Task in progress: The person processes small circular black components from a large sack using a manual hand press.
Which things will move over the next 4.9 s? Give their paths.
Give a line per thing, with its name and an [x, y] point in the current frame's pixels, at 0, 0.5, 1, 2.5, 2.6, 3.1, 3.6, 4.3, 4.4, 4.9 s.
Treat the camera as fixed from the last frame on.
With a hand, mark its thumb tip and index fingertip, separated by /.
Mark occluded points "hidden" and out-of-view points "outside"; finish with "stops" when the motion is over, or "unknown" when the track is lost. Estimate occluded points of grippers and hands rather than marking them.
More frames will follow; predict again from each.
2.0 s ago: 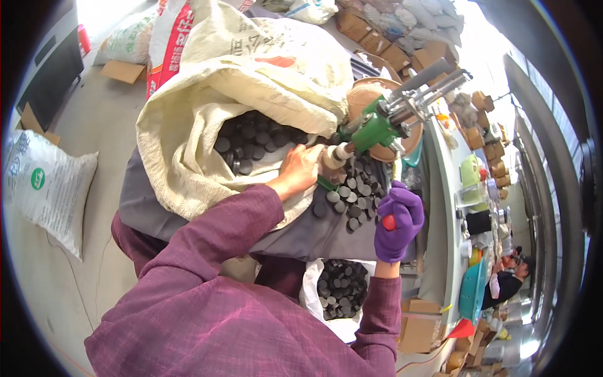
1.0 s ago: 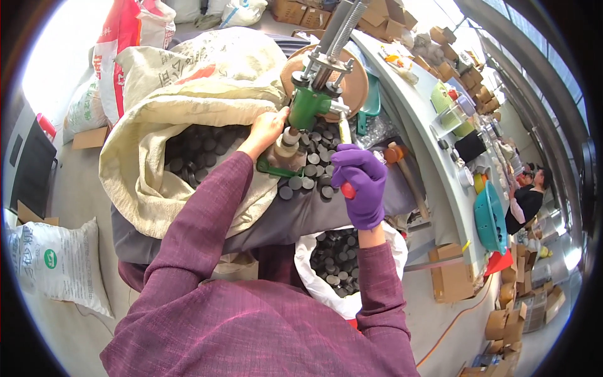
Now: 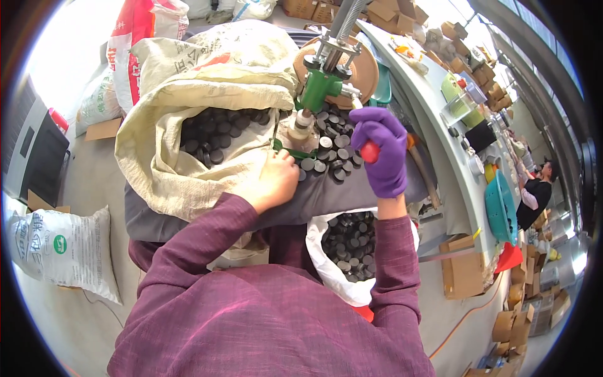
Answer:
press lever with red knob: [369, 152] [354, 169] [352, 168] [406, 77] [403, 77] [397, 97] [348, 169] [393, 104] stops
small black disc: hidden hidden hidden [268, 138] [280, 132] [298, 126] hidden hidden hidden hidden
small black disc: hidden hidden hidden hidden hidden hidden hidden [236, 137] [253, 138] [295, 121]
left hand: [292, 182]/[289, 173] [298, 180]/[299, 172] [217, 163]/[211, 155] [271, 145]/[268, 126] [282, 139]/[280, 115] [300, 133]/[287, 104] [262, 128]/[262, 115] [238, 140]/[236, 134] [251, 136]/[250, 132] [293, 119]/[295, 117]
right hand: [370, 126]/[354, 117] [360, 148]/[346, 135] [353, 153]/[340, 137] [406, 50]/[378, 45] [404, 50]/[375, 44] [402, 68]/[372, 60] [348, 156]/[336, 143] [399, 75]/[370, 65] [399, 77]/[372, 67] [399, 78]/[370, 70]

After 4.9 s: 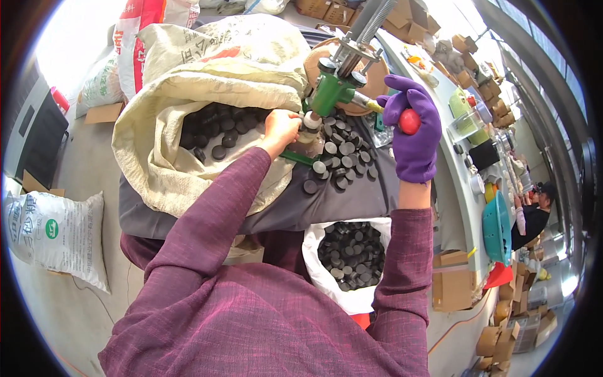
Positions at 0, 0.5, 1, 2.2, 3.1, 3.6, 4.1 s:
press lever with red knob: [409, 122] [408, 121] [351, 185] [412, 115] [401, 135] [351, 178] [412, 99]
small black disc: hidden hidden hidden [256, 148] [303, 127] hidden hidden
left hand: [299, 120]/[301, 118] [303, 134]/[300, 106] [302, 130]/[297, 102] [257, 155]/[256, 140] [313, 136]/[305, 122] [281, 134]/[280, 115] [222, 157]/[224, 152]
right hand: [417, 94]/[388, 81] [417, 91]/[388, 80] [351, 168]/[340, 156] [421, 86]/[392, 75] [410, 108]/[381, 93] [352, 163]/[340, 151] [420, 73]/[406, 56]

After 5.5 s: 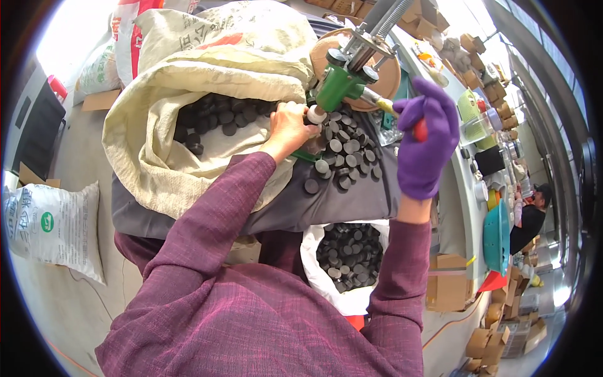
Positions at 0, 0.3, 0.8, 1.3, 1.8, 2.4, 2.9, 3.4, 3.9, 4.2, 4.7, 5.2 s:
press lever with red knob: [419, 129] [358, 185] [427, 113] [431, 111] [432, 113] [421, 133] [360, 183] [430, 106] [433, 105] [432, 112] [355, 190] [410, 141]
small black disc: hidden hidden hidden [248, 139] [282, 126] [308, 120] hidden hidden hidden hidden hidden hidden
small black disc: hidden hidden hidden hidden hidden hidden hidden hidden [295, 124] [308, 120] hidden hidden
left hand: [316, 130]/[308, 114] [279, 124]/[280, 106] [203, 151]/[203, 145] [243, 145]/[246, 133] [284, 134]/[279, 119] [315, 130]/[308, 115] [278, 127]/[277, 112] [205, 146]/[199, 139] [299, 134]/[292, 117] [313, 131]/[307, 117] [308, 133]/[304, 110] [182, 132]/[182, 127]
right hand: [429, 106]/[413, 87] [360, 170]/[352, 155] [439, 87]/[414, 67] [442, 85]/[417, 65] [443, 86]/[419, 69] [430, 104]/[409, 86] [361, 171]/[351, 155] [439, 79]/[411, 62] [442, 79]/[413, 61] [442, 86]/[413, 68] [356, 172]/[348, 161] [420, 114]/[398, 92]

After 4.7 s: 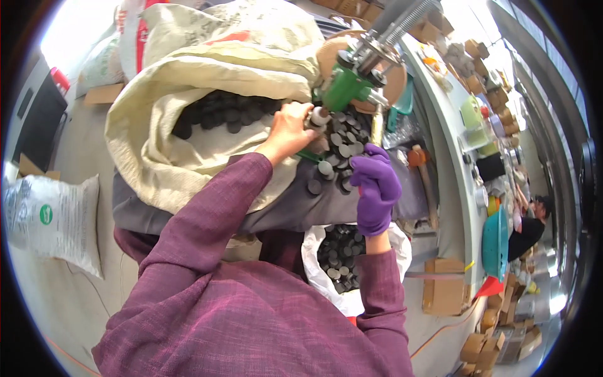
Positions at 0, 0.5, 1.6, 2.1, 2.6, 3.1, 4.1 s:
press lever with red knob: [362, 190] [418, 143] [426, 134] [428, 136] [427, 138] [365, 183] [397, 158]
small black disc: hidden hidden [262, 135] [282, 126] [315, 119] hidden hidden
left hand: [316, 133]/[312, 109] [189, 127]/[189, 123] [257, 144]/[253, 130] [287, 136]/[277, 122] [322, 130]/[315, 115] [321, 130]/[314, 107] [205, 128]/[199, 122]
right hand: [363, 172]/[356, 161] [428, 117]/[407, 95] [435, 106]/[412, 91] [436, 108]/[415, 92] [435, 111]/[413, 93] [368, 169]/[360, 154] [405, 135]/[388, 116]

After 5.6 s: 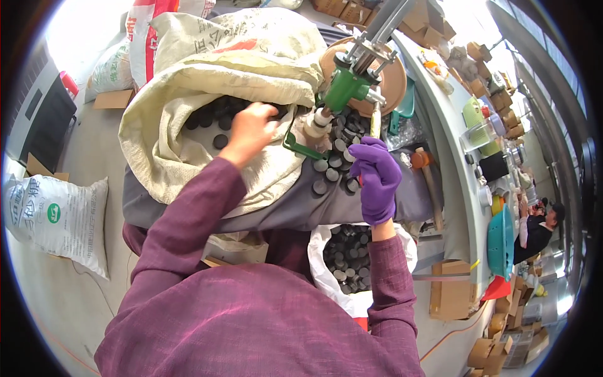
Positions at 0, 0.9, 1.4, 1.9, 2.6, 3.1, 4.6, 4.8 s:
press lever with red knob: [362, 180] [427, 127] [427, 124] [426, 125] [362, 180] [418, 131] [362, 184] [386, 174]
small black disc: hidden [226, 140] [253, 135] [314, 123] hidden hidden hidden hidden
left hand: [275, 124]/[274, 113] [225, 147]/[225, 131] [251, 145]/[251, 136] [317, 133]/[312, 118] [300, 133]/[298, 118] [246, 129]/[237, 118] [276, 127]/[275, 117] [249, 133]/[243, 124]
right hand: [365, 167]/[355, 152] [429, 99]/[405, 88] [430, 95]/[405, 80] [429, 99]/[406, 86] [363, 167]/[352, 154] [423, 101]/[399, 87] [365, 168]/[354, 154] [390, 155]/[375, 141]

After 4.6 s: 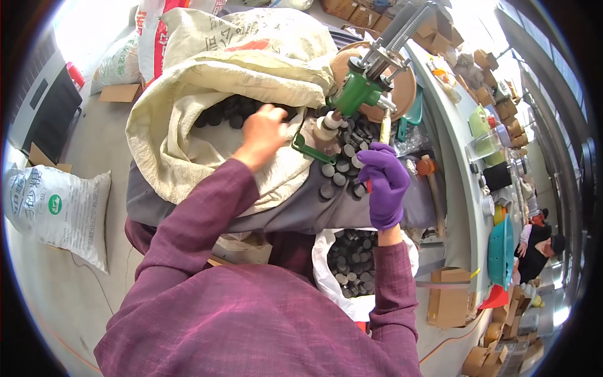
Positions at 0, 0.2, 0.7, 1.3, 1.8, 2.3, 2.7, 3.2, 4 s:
press lever with red knob: [369, 186] [393, 177] [444, 133] [428, 113] [430, 140] [384, 195] [379, 181] [438, 116] [445, 124]
small black disc: hidden hidden hidden [269, 121] [323, 125] hidden hidden hidden hidden
left hand: [284, 126]/[284, 116] [257, 131]/[251, 122] [269, 145]/[265, 142] [277, 131]/[270, 116] [328, 136]/[322, 122] [337, 134]/[336, 123] [268, 129]/[267, 124] [265, 131]/[263, 125] [264, 134]/[263, 131]
right hand: [373, 170]/[363, 156] [398, 159]/[385, 144] [440, 109]/[432, 93] [435, 88]/[411, 72] [438, 113]/[411, 97] [386, 177]/[378, 174] [382, 163]/[373, 144] [443, 91]/[424, 80] [446, 98]/[432, 86]

